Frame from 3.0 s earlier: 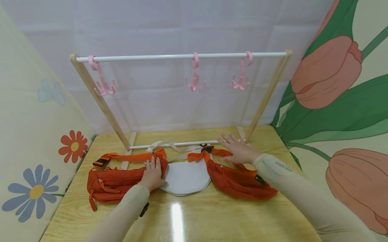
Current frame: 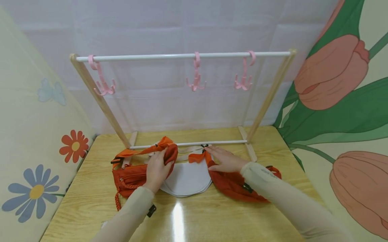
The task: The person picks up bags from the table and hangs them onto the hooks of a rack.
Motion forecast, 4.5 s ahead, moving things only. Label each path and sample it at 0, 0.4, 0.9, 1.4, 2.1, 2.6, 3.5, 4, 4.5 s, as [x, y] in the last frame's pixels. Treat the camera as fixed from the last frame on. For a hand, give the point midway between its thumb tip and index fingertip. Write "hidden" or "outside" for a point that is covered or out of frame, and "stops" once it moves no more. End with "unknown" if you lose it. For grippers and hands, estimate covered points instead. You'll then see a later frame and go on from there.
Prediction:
orange waist bag with zipper pulls: [141, 177] [144, 175] [149, 172] [155, 168] [161, 166] [163, 165] [171, 161] [181, 154] [186, 154]
left hand: [170, 157] [173, 156] [174, 153] [177, 147] [184, 149] [189, 151] [185, 151] [175, 154] [178, 155]
right hand: [208, 159] [205, 159] [199, 160] [193, 160] [184, 159] [184, 159] [191, 154] [200, 150] [206, 150]

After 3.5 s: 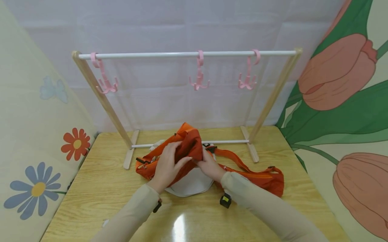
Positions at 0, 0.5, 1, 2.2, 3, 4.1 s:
orange waist bag with zipper pulls: [173, 161] [183, 153] [189, 153] [186, 157] stops
left hand: [187, 151] [177, 154] [180, 155] [174, 150] [174, 150] [179, 149]
right hand: [193, 154] [203, 150] [208, 150] [218, 157] [220, 141] [213, 145]

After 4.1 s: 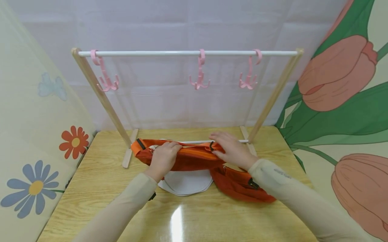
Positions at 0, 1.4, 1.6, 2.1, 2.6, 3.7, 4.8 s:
orange waist bag with zipper pulls: [184, 158] [199, 159] [203, 157] [215, 152] [216, 153] [208, 152] [204, 158]
left hand: [179, 148] [185, 156] [187, 156] [193, 148] [196, 143] [177, 134] [176, 121]
right hand: [213, 145] [218, 118] [218, 112] [219, 104] [222, 101] [240, 112] [237, 138]

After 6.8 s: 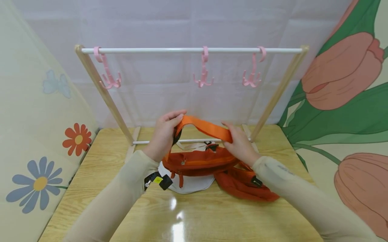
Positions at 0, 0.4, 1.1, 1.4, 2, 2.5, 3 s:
orange waist bag with zipper pulls: [200, 162] [202, 163] [206, 159] [205, 154] [204, 144] [205, 139] [204, 132]
left hand: [186, 112] [183, 123] [189, 132] [186, 123] [184, 106] [183, 92] [180, 83]
right hand: [226, 132] [232, 132] [232, 126] [231, 118] [231, 98] [233, 88] [233, 79]

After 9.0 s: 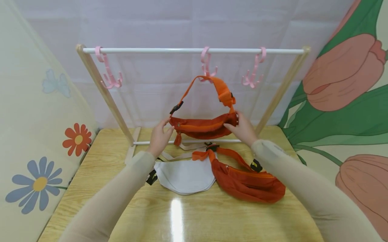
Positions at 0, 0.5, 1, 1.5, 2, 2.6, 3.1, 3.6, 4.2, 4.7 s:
left hand: [172, 122] [172, 129] [174, 137] [174, 142] [172, 148] [171, 152] [173, 153] [172, 156] [173, 158] [173, 161]
right hand: [233, 116] [234, 123] [237, 128] [240, 132] [248, 138] [253, 145] [261, 150] [273, 158] [282, 166] [286, 172]

